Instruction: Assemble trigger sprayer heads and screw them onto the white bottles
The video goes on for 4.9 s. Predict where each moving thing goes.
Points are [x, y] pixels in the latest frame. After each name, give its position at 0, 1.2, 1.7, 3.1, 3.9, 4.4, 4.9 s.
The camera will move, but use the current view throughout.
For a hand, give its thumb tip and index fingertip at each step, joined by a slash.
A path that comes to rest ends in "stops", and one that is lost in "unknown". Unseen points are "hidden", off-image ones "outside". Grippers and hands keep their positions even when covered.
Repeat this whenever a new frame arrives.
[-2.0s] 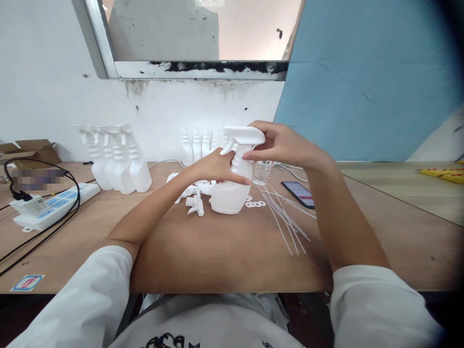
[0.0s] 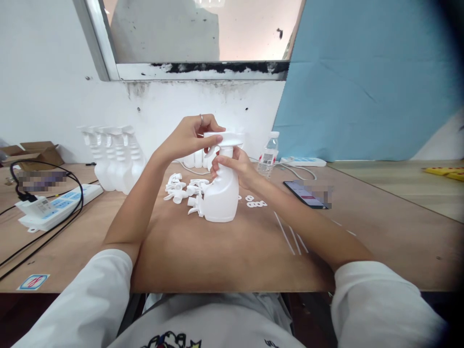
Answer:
white plastic bottle: [221, 193] [221, 194] [222, 195] [224, 197] [186, 174] [152, 171] [151, 172]
white trigger sprayer head: [225, 140] [224, 141] [224, 142] [228, 144] [176, 113] [142, 130] [141, 132]
left hand: [223, 140]/[218, 138] [222, 142]/[217, 140] [222, 142]/[218, 140] [191, 118]/[189, 124] [172, 110]/[169, 117] [148, 130]/[142, 133] [146, 134]/[136, 131]
right hand: [220, 157]/[218, 154] [222, 154]/[217, 153] [227, 153]/[221, 155] [216, 169]/[215, 166] [231, 179]/[217, 167] [277, 204]/[250, 196] [280, 202]/[253, 192]

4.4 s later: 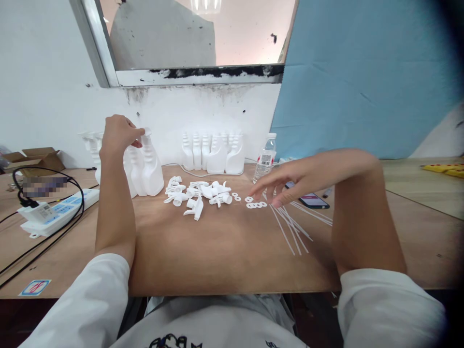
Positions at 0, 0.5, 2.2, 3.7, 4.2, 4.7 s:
white trigger sprayer head: [222, 199] [222, 199] [232, 199] [224, 220] stops
small white ring gasket: [238, 198] [238, 198] hidden [226, 211] [224, 213] [223, 214]
left hand: [148, 135]/[141, 137] [146, 138]/[136, 136] [234, 217]/[228, 199] [218, 229]/[226, 216] [219, 229]/[222, 216] [220, 229]/[222, 214]

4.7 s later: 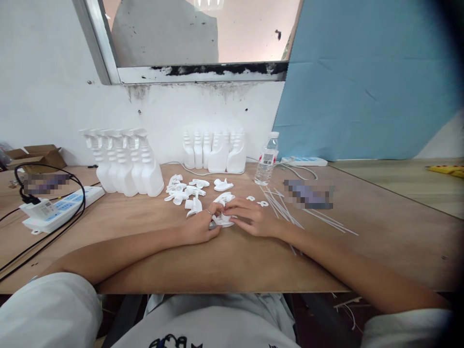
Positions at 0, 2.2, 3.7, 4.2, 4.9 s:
thin white dip tube: hidden [298, 204] [272, 169] [250, 192] [271, 184]
right hand: [232, 219]/[224, 216] [282, 189]/[280, 192] [269, 168]/[273, 165] [243, 208]/[245, 212] [236, 203]/[229, 208]

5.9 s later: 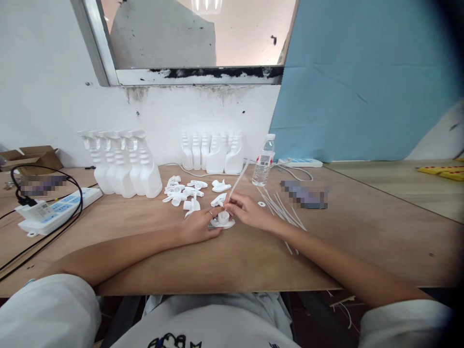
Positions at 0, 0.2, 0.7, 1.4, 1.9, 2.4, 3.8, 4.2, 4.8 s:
white trigger sprayer head: [223, 221] [223, 220] [224, 220] [261, 177] [306, 144] [321, 141] [243, 141] [227, 143] [227, 145]
white plastic bottle: [215, 159] [215, 159] [215, 159] [215, 159] [219, 156] [206, 154] [222, 195] stops
thin white dip tube: [236, 184] [233, 186] [230, 181] [252, 170] [269, 162] [272, 155] hidden hidden hidden
left hand: [219, 229]/[226, 208] [219, 228]/[226, 209] [221, 228]/[222, 207] [217, 149]/[214, 145] [221, 147]/[220, 139] [209, 156]/[216, 149] [244, 183]/[241, 164] [217, 141]/[223, 123] [226, 146]/[228, 141]
right hand: [224, 204]/[227, 209] [223, 205]/[226, 210] [226, 204]/[225, 208] [254, 183]/[256, 171] [298, 152]/[295, 149] [313, 145]/[303, 147] [237, 156]/[239, 154] [224, 157]/[217, 151] [225, 158]/[221, 157]

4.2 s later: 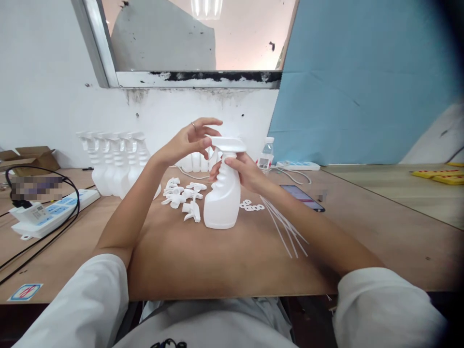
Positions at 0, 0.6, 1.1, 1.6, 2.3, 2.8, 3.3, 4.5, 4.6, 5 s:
white trigger sprayer head: [228, 146] [227, 148] [227, 150] [229, 150] [228, 150] [237, 151] [237, 152] [151, 132] [151, 132] [155, 134]
white plastic bottle: [222, 200] [223, 201] [222, 202] [223, 202] [223, 202] [231, 207] [231, 208] [154, 185] [153, 184] [156, 182]
left hand: [218, 145]/[224, 127] [227, 150]/[229, 144] [227, 150]/[227, 146] [227, 151]/[228, 146] [229, 151]/[230, 146] [198, 122]/[199, 121] [219, 134]/[220, 137] [155, 131]/[150, 133] [157, 132]/[153, 132] [159, 136]/[157, 133]
right hand: [225, 160]/[217, 154] [225, 161]/[221, 160] [225, 163]/[222, 156] [223, 164]/[222, 159] [218, 167]/[220, 163] [224, 177]/[220, 172] [224, 179]/[219, 172] [259, 135]/[255, 116] stops

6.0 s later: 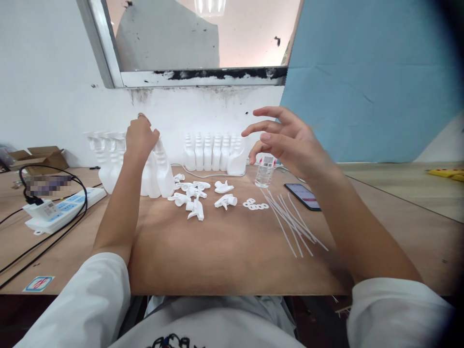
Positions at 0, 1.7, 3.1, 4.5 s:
white trigger sprayer head: [178, 179] hidden [236, 224] [237, 224]
small white ring gasket: [251, 200] [250, 200] [234, 210] [235, 213]
right hand: [260, 135]/[255, 116] [252, 200]/[248, 201] [240, 212]/[235, 215] [239, 219]/[238, 216]

